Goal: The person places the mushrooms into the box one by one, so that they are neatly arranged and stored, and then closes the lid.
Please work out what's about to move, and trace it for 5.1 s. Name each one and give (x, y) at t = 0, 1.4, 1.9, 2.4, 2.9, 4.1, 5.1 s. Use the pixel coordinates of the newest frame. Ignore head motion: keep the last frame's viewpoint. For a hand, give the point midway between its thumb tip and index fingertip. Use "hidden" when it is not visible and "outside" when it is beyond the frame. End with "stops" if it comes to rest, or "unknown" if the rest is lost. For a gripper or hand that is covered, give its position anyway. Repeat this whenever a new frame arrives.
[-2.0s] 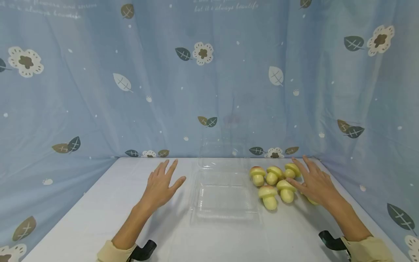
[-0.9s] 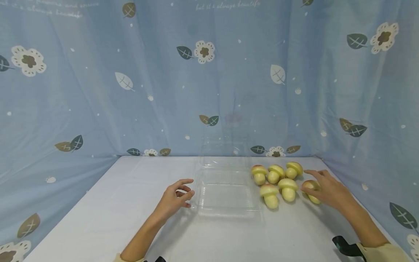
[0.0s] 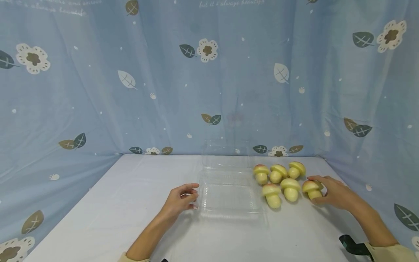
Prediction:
yellow toy mushroom with reddish cap: (313, 191) (311, 188) (304, 187) (301, 192) (304, 190) (298, 175) (276, 171)
right hand: (311, 192) (310, 191) (309, 190) (302, 195) (306, 192) (297, 175) (273, 168)

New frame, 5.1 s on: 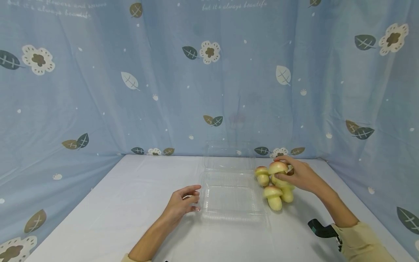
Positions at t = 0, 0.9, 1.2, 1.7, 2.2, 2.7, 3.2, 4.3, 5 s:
yellow toy mushroom with reddish cap: (278, 172) (255, 171) (247, 169) (236, 174) (223, 179) (215, 182) (213, 185) stops
right hand: (275, 169) (250, 167) (242, 166) (230, 171) (217, 177) (210, 180) (208, 182) (212, 185) (217, 184)

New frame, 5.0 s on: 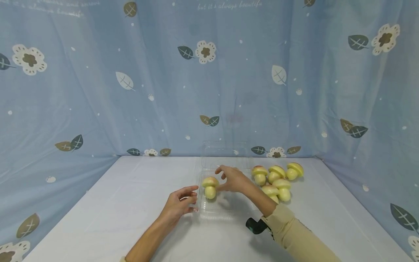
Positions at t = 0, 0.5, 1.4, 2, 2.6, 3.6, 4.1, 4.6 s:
right hand: (214, 184) (225, 182) (260, 181) (279, 182) (283, 188) (281, 192) stops

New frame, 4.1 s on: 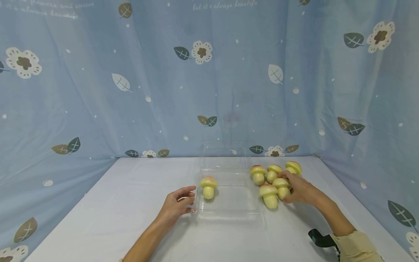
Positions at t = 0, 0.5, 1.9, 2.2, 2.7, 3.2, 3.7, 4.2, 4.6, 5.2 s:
yellow toy mushroom with pale cap: (282, 188) (282, 188) (285, 181) (284, 179) (281, 176) (268, 171) (256, 170) (243, 171) (237, 175) (231, 182)
right hand: (280, 190) (280, 191) (283, 183) (282, 181) (279, 178) (266, 173) (255, 171) (240, 173) (234, 177) (227, 184)

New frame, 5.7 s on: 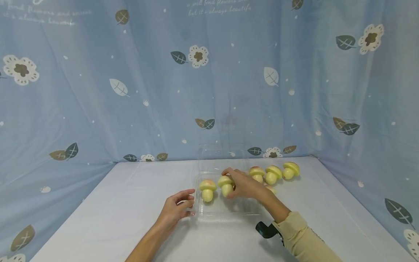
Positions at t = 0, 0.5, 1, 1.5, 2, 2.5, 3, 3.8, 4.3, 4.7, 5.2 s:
right hand: (223, 188) (221, 189) (222, 190) (223, 191) (224, 190) (231, 181) (244, 178) (260, 184) (265, 193) (265, 198) (265, 199)

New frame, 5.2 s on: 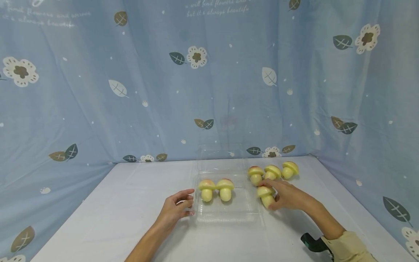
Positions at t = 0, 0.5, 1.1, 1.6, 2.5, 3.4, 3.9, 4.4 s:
yellow toy mushroom with pinkish cap: (266, 196) (267, 195) (268, 192) (267, 189) (264, 179) (249, 175) (245, 180) (243, 183)
right hand: (264, 198) (264, 198) (265, 194) (267, 192) (263, 182) (246, 178) (243, 183) (241, 185)

